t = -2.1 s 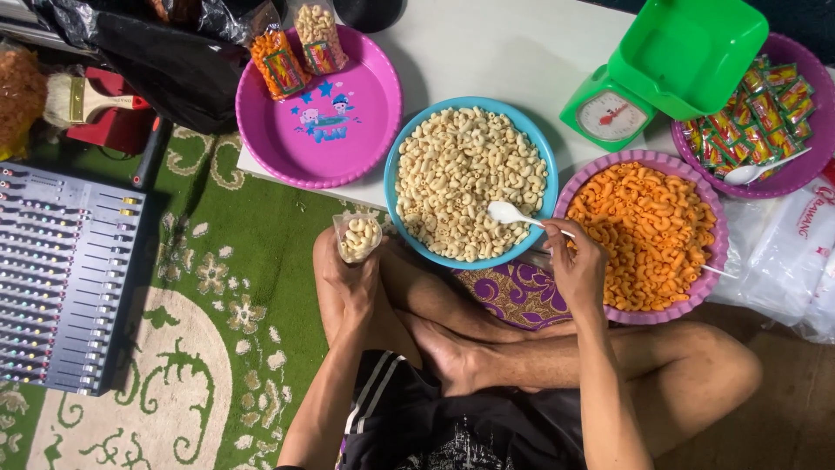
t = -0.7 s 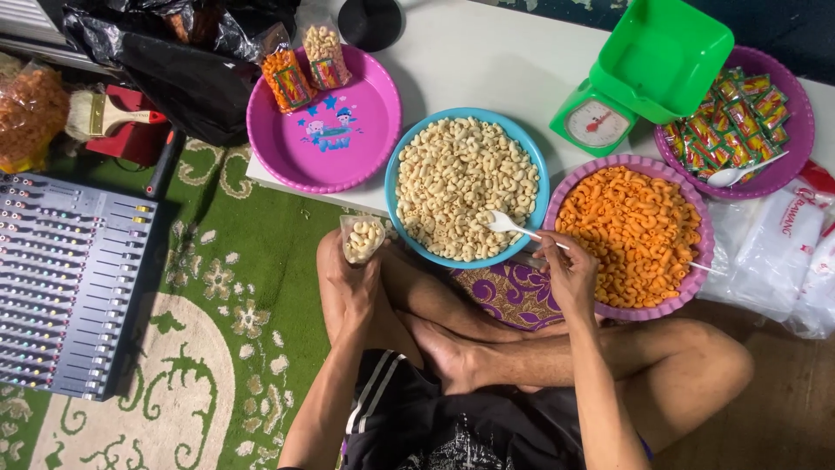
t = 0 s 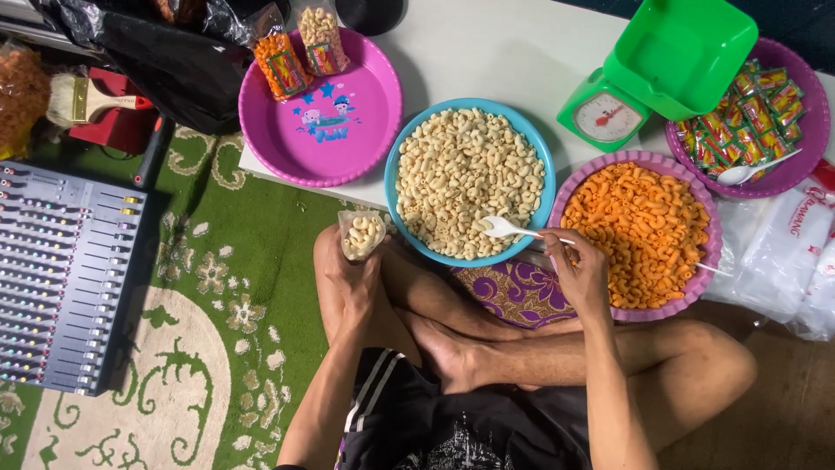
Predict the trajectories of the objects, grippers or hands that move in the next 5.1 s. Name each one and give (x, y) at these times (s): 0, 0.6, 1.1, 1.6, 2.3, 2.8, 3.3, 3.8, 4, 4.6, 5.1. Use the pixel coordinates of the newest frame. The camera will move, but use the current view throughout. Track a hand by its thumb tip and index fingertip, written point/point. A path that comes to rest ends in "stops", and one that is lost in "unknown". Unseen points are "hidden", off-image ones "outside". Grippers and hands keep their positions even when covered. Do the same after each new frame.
white plastic spoon: (518, 231) (508, 229) (508, 228) (510, 230) (533, 255) (501, 302) (492, 309) (561, 258) (538, 255) (509, 220) (465, 260)
small clear bag of pale snacks: (361, 235) (363, 236) (365, 235) (365, 234) (438, 279) (464, 305) (461, 311) (402, 260) (358, 245) (368, 250) (361, 251)
left hand: (391, 245)/(346, 227) (396, 244)/(351, 228) (397, 243)/(354, 227) (396, 242)/(353, 225) (461, 316)/(446, 262) (477, 341)/(472, 285) (477, 345)/(465, 292) (424, 284)/(397, 250) (386, 257)/(352, 235) (399, 254)/(362, 234) (396, 253)/(358, 235)
right hand: (549, 235)/(539, 233) (536, 235)/(528, 232) (530, 233)/(521, 231) (546, 235)/(537, 232) (587, 261)/(574, 256) (543, 339)/(538, 323) (532, 341)/(529, 328) (589, 273)/(583, 267) (563, 261)/(560, 258) (548, 225)/(537, 226) (495, 260)/(488, 263)

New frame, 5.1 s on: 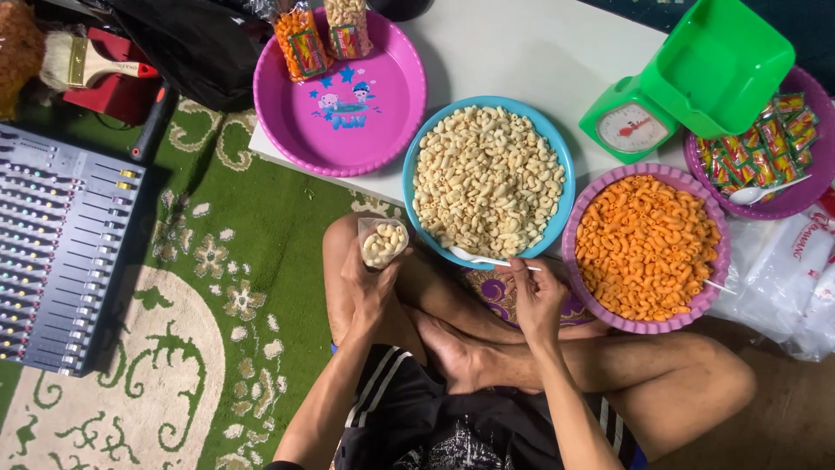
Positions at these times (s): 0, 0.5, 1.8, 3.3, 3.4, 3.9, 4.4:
white plastic spoon: (488, 260) (523, 237) (516, 228) (538, 230) (537, 230) (530, 224) (539, 236)
right hand: (519, 262)/(511, 265) (561, 246)/(550, 246) (552, 238)/(542, 238) (565, 243)/(556, 241) (567, 245)/(557, 243) (559, 239)/(551, 236) (574, 255)/(565, 251)

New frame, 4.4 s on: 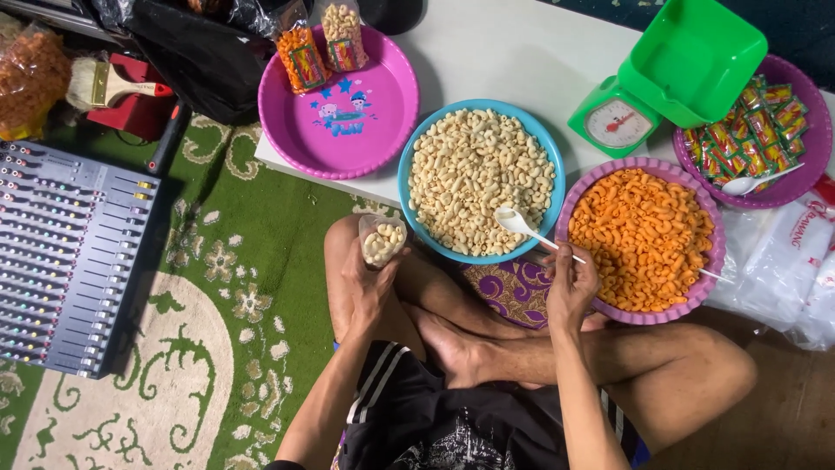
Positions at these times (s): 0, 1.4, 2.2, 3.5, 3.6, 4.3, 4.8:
white plastic spoon: (531, 232) (529, 241) (499, 302) (596, 285) (622, 272) (570, 242) (550, 227)
small clear bag of pale snacks: (382, 242) (400, 248) (451, 295) (448, 291) (450, 283) (434, 266) (396, 251)
left hand: (414, 248)/(379, 227) (426, 270)/(399, 245) (466, 327)/(453, 280) (464, 321)/(459, 278) (462, 312)/(458, 268) (456, 297)/(437, 254) (404, 259)/(385, 235)
right hand: (566, 249)/(557, 247) (573, 258)/(561, 255) (539, 348)/(530, 327) (659, 324)/(644, 313) (691, 311)/(669, 298) (609, 259)/(599, 255) (570, 239)/(567, 235)

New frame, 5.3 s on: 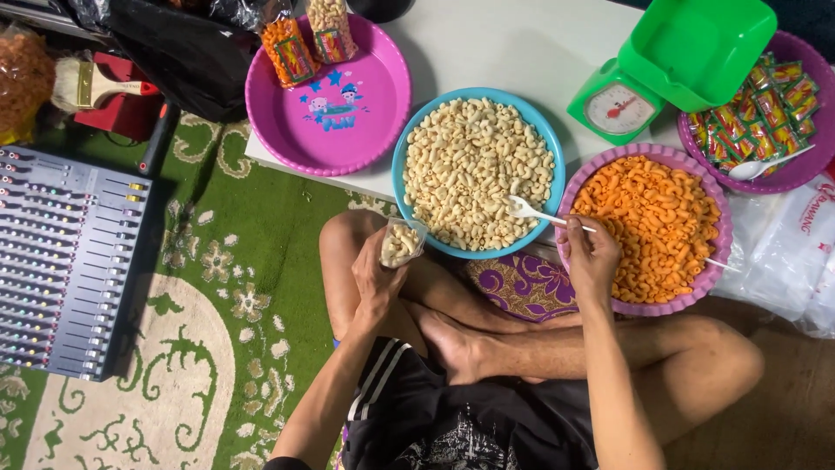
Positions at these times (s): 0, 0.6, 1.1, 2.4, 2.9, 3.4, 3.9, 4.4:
white plastic spoon: (540, 214) (537, 235) (491, 303) (556, 224) (546, 211) (543, 206) (549, 226) (518, 281)
small clear bag of pale snacks: (401, 243) (415, 253) (456, 287) (402, 246) (407, 253) (410, 251) (416, 255) (449, 275)
left hand: (412, 253)/(389, 228) (431, 274)/(409, 236) (482, 321)/(465, 267) (429, 264)/(400, 228) (420, 261)/(398, 237) (424, 261)/(401, 236) (432, 270)/(409, 237) (463, 300)/(449, 255)
right hand: (570, 223)/(561, 218) (583, 243)/(572, 239) (532, 319)/(515, 315) (584, 240)/(577, 234) (570, 222)/(565, 218) (574, 224)/(566, 218) (590, 241)/(582, 234) (553, 299)/(540, 289)

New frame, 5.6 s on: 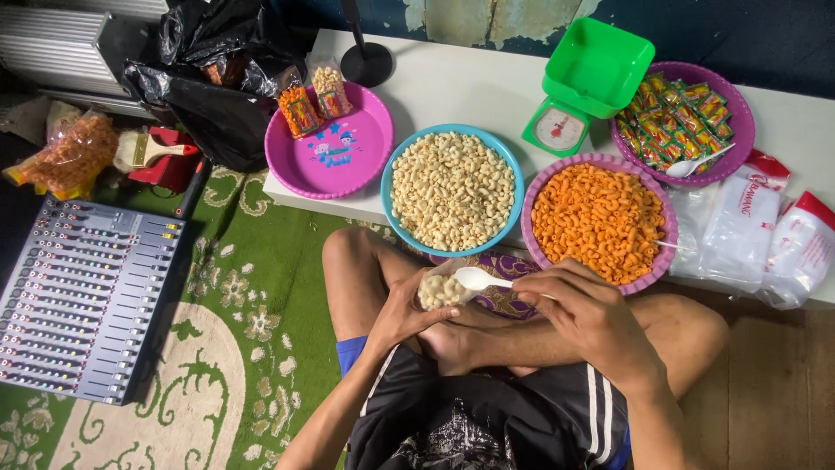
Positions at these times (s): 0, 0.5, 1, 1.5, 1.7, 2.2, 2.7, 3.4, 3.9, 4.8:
white plastic spoon: (493, 281) (495, 274) (496, 264) (519, 236) (517, 243) (526, 239) (514, 239) (500, 238) (504, 238) (511, 229)
small clear bag of pale snacks: (441, 290) (443, 292) (449, 287) (395, 262) (394, 264) (403, 260) (410, 257) (413, 257) stops
left hand: (457, 315)/(452, 271) (460, 317)/(451, 288) (462, 315)/(453, 282) (409, 264)/(398, 253) (403, 264)/(393, 254) (426, 281)/(404, 259) (436, 277)/(414, 256) (437, 280)/(416, 259) stops
right hand: (526, 302)/(516, 287) (534, 279)/(525, 280) (537, 267)/(524, 264) (551, 239)/(542, 238) (549, 244)/(540, 244) (552, 244)/(546, 242) (539, 242)/(532, 240) (529, 242)/(522, 240) (538, 243)/(531, 240) (542, 237)/(535, 233)

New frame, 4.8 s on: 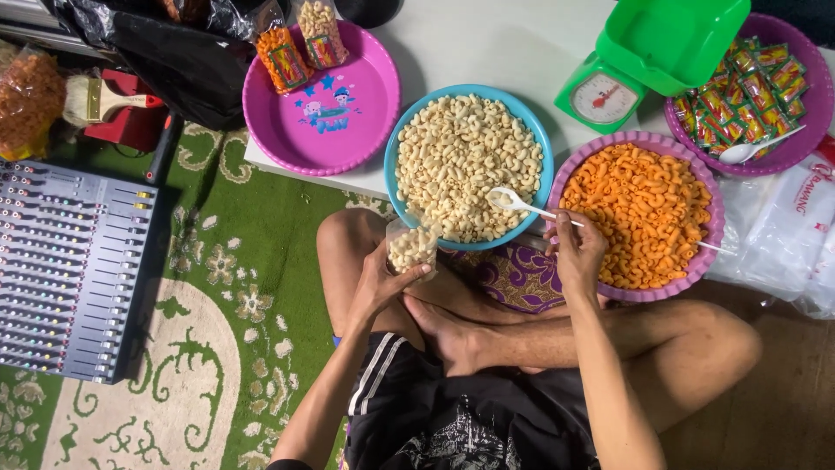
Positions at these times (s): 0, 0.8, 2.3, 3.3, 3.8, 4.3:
white plastic spoon: (526, 206) (483, 274) (557, 232) (534, 214) (540, 218) (523, 237)
small clear bag of pale snacks: (412, 247) (450, 277) (417, 262) (416, 252) (418, 251) (426, 260)
left hand: (435, 271)/(414, 239) (470, 311)/(458, 268) (438, 297)/(419, 249) (424, 275)/(409, 241) (433, 274)/(411, 240) (449, 286)/(425, 240)
right hand: (561, 218)/(553, 212) (529, 286)/(516, 277) (603, 250)/(594, 240) (565, 225)/(556, 220) (578, 230)/(569, 223) (572, 244)/(560, 240)

